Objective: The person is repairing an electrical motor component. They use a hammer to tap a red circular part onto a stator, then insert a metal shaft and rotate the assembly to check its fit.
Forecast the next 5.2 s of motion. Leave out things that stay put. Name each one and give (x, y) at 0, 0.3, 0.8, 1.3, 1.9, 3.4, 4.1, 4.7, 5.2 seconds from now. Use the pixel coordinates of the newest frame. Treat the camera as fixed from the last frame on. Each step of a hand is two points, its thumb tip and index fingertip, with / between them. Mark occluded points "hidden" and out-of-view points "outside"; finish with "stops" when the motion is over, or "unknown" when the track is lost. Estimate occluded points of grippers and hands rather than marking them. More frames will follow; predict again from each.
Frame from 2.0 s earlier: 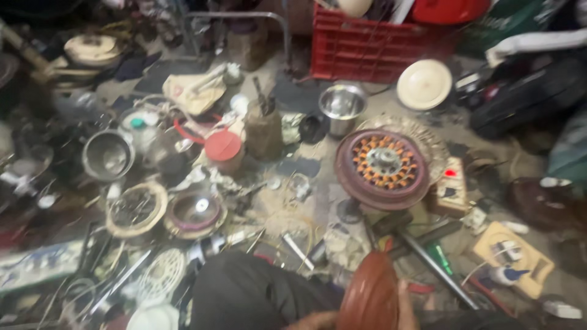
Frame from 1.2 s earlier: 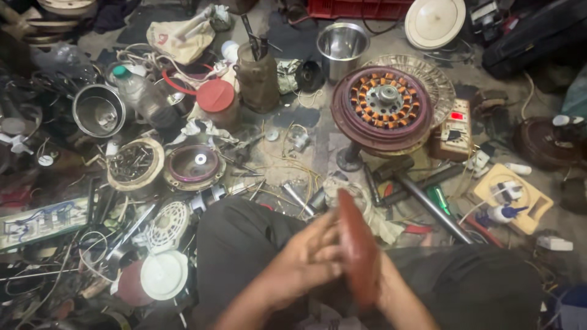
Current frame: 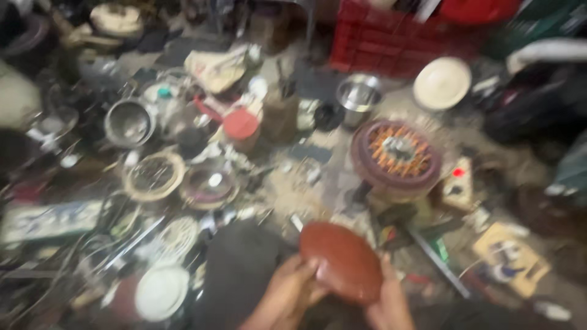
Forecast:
red domed fan cover with gold rings: (341, 262) (344, 264) (367, 228) (404, 148) (398, 153) stops
steel-handled hammer: (427, 253) (427, 253) (427, 253) (427, 253) (427, 253) (427, 253) (427, 253) (418, 229) (530, 156)
left hand: (313, 262)/(322, 255) (307, 280)/(315, 265) (326, 191)/(325, 182) (382, 111)/(376, 107) (386, 110)/(381, 110) (374, 120)/(375, 109) (372, 121)/(377, 112) (378, 126)/(374, 111) (379, 126)/(375, 111)
right hand: (384, 258)/(364, 251) (393, 252)/(380, 243) (412, 227)/(419, 207) (452, 135)/(460, 127) (436, 146)/(443, 140) (428, 143)/(443, 138) (450, 151)/(455, 148) (419, 235)/(423, 230) (493, 172)/(506, 169)

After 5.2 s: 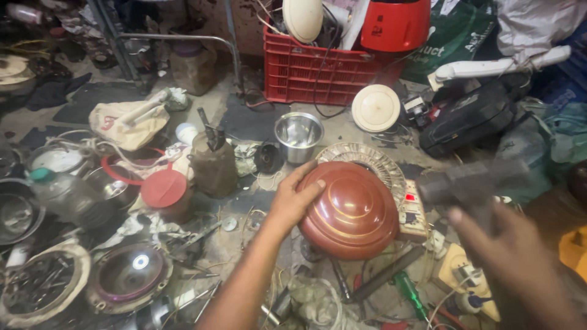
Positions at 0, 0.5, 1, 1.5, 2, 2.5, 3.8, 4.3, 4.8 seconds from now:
steel-handled hammer: (482, 202) (409, 197) (405, 197) (411, 194) (405, 187) (392, 187) (396, 183) (405, 202) (387, 303)
right hand: (451, 225)/(461, 215) (386, 205)/(405, 184) (384, 204)/(401, 181) (386, 204)/(402, 188) (386, 196)/(396, 175) (379, 201)/(386, 178) (372, 194)/(382, 165) (389, 216)/(401, 192) (381, 314)/(378, 296)

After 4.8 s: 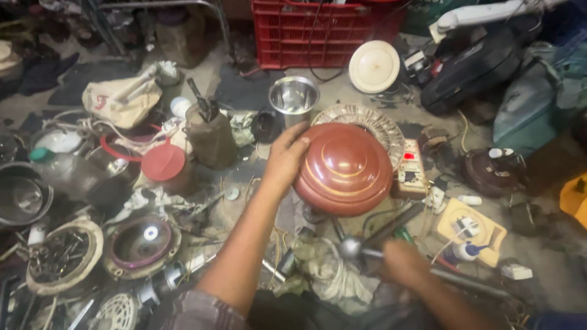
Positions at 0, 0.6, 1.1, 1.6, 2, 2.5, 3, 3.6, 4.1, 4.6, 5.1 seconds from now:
red domed fan cover with gold rings: (343, 169) (344, 168) (334, 176) (281, 207) (292, 202) (314, 220) hidden hidden hidden (372, 200) (360, 179)
red fan motor housing with stator and shaft: hidden hidden hidden hidden hidden hidden (419, 272) (337, 200) (341, 196) (379, 218) (365, 201)
steel-handled hammer: (385, 257) (357, 272) stops
left hand: (306, 141)/(307, 125) (290, 184)/(313, 175) (299, 184)/(305, 172) (242, 219)/(252, 200) (253, 213)/(263, 198) (303, 228)/(279, 202) (351, 241)/(338, 196) (290, 186)/(297, 179) (299, 184)/(295, 168) (351, 214)/(338, 181) (331, 206)/(324, 181)
right hand: (380, 266)/(377, 250) (363, 221)/(356, 223) (379, 171)/(375, 167) (380, 210)/(387, 201) (357, 193)/(349, 187) (362, 191)/(340, 192) (423, 242)/(396, 230) (393, 187)/(371, 187) (393, 185)/(372, 182) (425, 199)/(404, 190) (417, 189)/(390, 182)

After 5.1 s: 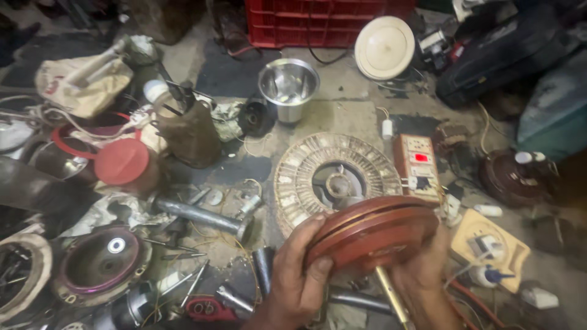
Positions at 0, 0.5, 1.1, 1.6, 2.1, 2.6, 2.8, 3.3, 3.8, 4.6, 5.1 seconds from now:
red domed fan cover with gold rings: (369, 210) (377, 216) (339, 194) hidden hidden hidden hidden (360, 195) (346, 210) (333, 204) (346, 213)
red fan motor housing with stator and shaft: (374, 241) (377, 245) (336, 230) (349, 230) (341, 238) (334, 244) (344, 245) (372, 233) (352, 237) (338, 235) (348, 242)
left hand: (328, 259)/(319, 223) (318, 244)/(319, 211) (276, 217)/(273, 189) (298, 199)/(297, 183) (288, 209)/(289, 186) (287, 202)/(284, 199) (303, 218)/(295, 201) (324, 260)/(317, 220) (306, 260)/(302, 216) (281, 238)/(282, 206) (300, 246)/(288, 211)
right hand: (442, 220)/(407, 207) (448, 226)/(415, 210) (417, 219)/(385, 201) (414, 217)/(379, 200) (403, 214)/(374, 200) (397, 222)/(374, 206) (407, 224)/(382, 204) (451, 223)/(417, 190) (424, 220)/(392, 194) (418, 229)/(382, 202) (440, 224)/(393, 203)

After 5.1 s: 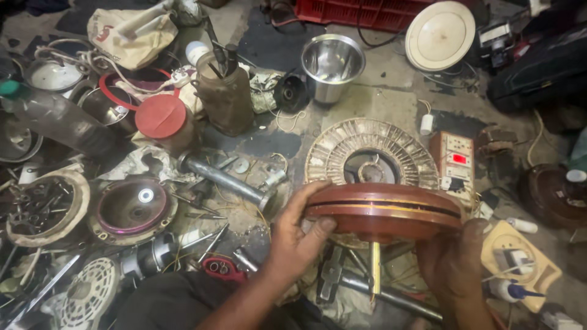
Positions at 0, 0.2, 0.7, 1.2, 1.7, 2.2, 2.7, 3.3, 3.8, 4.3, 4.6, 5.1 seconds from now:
red domed fan cover with gold rings: (383, 195) (385, 194) (377, 188) (381, 163) (383, 186) (385, 208) (419, 216) (380, 201) (379, 206) (378, 211) stops
red fan motor housing with stator and shaft: (381, 224) (382, 222) (371, 218) (378, 206) (379, 205) (416, 211) (450, 220) (417, 196) (385, 189) (383, 184) stops
left hand: (334, 219)/(325, 182) (333, 218)/(320, 180) (317, 207)/(319, 173) (321, 197)/(322, 172) (311, 190)/(324, 171) (386, 262)/(371, 185) (447, 281)/(423, 197) (380, 191)/(374, 147) (325, 181)/(322, 157) (316, 163)/(326, 163) (318, 161)/(324, 161) (302, 159)/(318, 164)
right hand: (484, 223)/(432, 194) (483, 223)/(435, 192) (466, 231)/(427, 199) (472, 207)/(429, 180) (448, 208)/(418, 192) (436, 214)/(414, 204) (452, 222)/(427, 205) (452, 223)/(429, 203) (446, 220)/(447, 186) (447, 218)/(431, 195) (442, 216)/(430, 193) (444, 214)/(430, 194)

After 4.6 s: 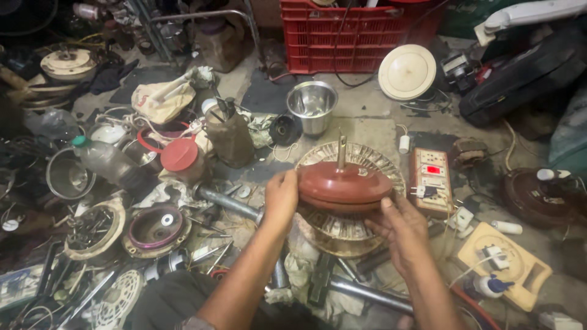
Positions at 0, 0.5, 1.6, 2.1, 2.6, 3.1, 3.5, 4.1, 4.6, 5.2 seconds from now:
red domed fan cover with gold rings: (342, 206) (340, 208) (349, 213) (355, 214) (378, 194) (377, 195) (393, 202) (420, 214) (424, 205) (427, 223)
red fan motor housing with stator and shaft: (344, 184) (344, 184) (352, 181) (358, 185) (375, 170) (377, 170) (376, 179) (393, 190) (397, 182) (400, 191)
left hand: (291, 172)/(300, 173) (281, 172)/(296, 176) (303, 178)/(306, 170) (371, 159)/(356, 160) (381, 146)/(366, 147) (383, 146)/(363, 148) (382, 148)/(369, 152) (389, 161)/(392, 151) (391, 146)/(399, 140) (396, 154)/(400, 146)
right hand: (387, 201)/(385, 189) (391, 201)/(386, 189) (401, 199)/(389, 190) (404, 197)/(396, 186) (381, 197)/(411, 165) (387, 197)/(401, 172) (422, 192)/(401, 175) (452, 195)/(412, 173) (447, 207)/(416, 180) (465, 206)/(420, 178)

